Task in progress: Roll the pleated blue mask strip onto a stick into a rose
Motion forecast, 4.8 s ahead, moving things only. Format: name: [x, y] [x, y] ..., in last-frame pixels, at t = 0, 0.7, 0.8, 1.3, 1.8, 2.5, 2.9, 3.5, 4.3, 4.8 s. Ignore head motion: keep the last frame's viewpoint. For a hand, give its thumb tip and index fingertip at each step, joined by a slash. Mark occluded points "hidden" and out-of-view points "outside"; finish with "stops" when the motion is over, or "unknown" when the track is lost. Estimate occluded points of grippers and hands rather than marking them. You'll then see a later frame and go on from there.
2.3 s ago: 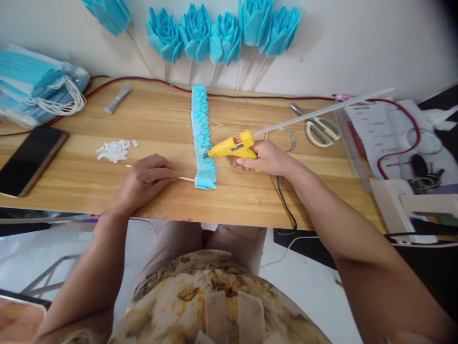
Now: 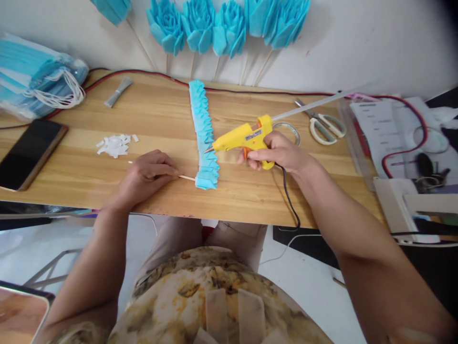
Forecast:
yellow hot glue gun: [245, 138] [241, 152] [241, 152] [239, 154] [243, 142] [245, 132] [246, 132] [247, 131] [240, 138] [236, 144]
thin wooden stick: [182, 177] [183, 176] [183, 176] [183, 173] [182, 171] [183, 166] [183, 165] [183, 169] stops
left hand: [177, 173]/[181, 178] [177, 173]/[181, 178] [177, 173]/[181, 177] [177, 171]/[181, 176] [176, 169]/[180, 172] [175, 165]/[179, 169] [175, 164]/[178, 168] [177, 168]/[177, 172] stops
right hand: [245, 157]/[245, 160] [243, 169]/[243, 171] [243, 169]/[243, 171] [242, 171]/[242, 171] [242, 159]/[241, 164] [240, 149]/[242, 152] [241, 149]/[242, 151] [242, 149]/[244, 150] [238, 157]/[236, 158] [237, 159]/[240, 160]

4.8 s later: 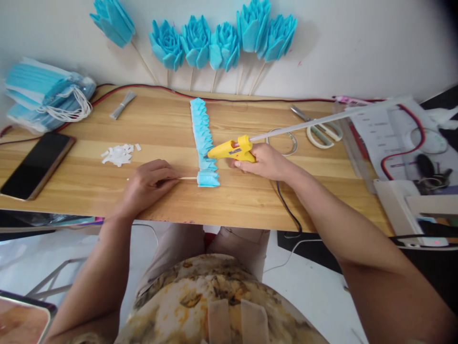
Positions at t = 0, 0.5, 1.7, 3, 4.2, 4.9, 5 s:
yellow hot glue gun: [234, 150] [235, 150] [235, 150] [240, 150] [234, 149] [231, 125] [232, 125]
right hand: [235, 165]/[238, 166] [235, 165]/[237, 166] [235, 165]/[237, 165] [238, 168]/[238, 168] [232, 165]/[235, 165] [227, 141]/[226, 147] [228, 139]/[226, 146]

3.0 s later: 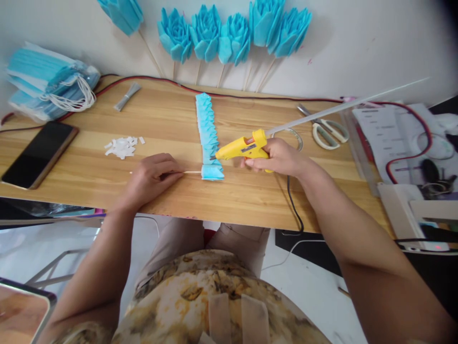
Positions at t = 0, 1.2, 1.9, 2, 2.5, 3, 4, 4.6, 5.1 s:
yellow hot glue gun: [245, 147] [239, 146] [237, 121] [238, 122] [243, 133] [238, 136] [239, 133] [251, 119] [240, 131]
right hand: [243, 165]/[243, 165] [237, 161]/[240, 162] [233, 137]/[231, 143] [234, 135]/[231, 143] [239, 142]/[237, 152] [235, 147]/[238, 156] [233, 144]/[232, 153] [247, 124]/[241, 140] [234, 141]/[231, 150]

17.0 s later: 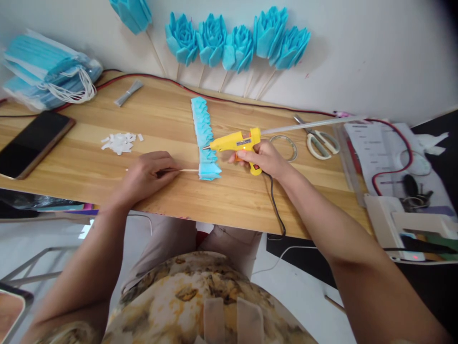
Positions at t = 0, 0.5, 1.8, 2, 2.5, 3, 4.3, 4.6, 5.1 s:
yellow hot glue gun: [239, 142] [235, 147] [244, 135] [241, 140] [238, 145] [247, 134] [244, 137] [240, 141] [237, 145]
right hand: [235, 153]/[231, 160] [231, 159]/[228, 160] [239, 145]/[235, 156] [235, 152]/[233, 158] [234, 158]/[231, 158] [240, 144]/[238, 155] [238, 147]/[237, 156] [236, 153]/[233, 156] [232, 158]/[231, 160]

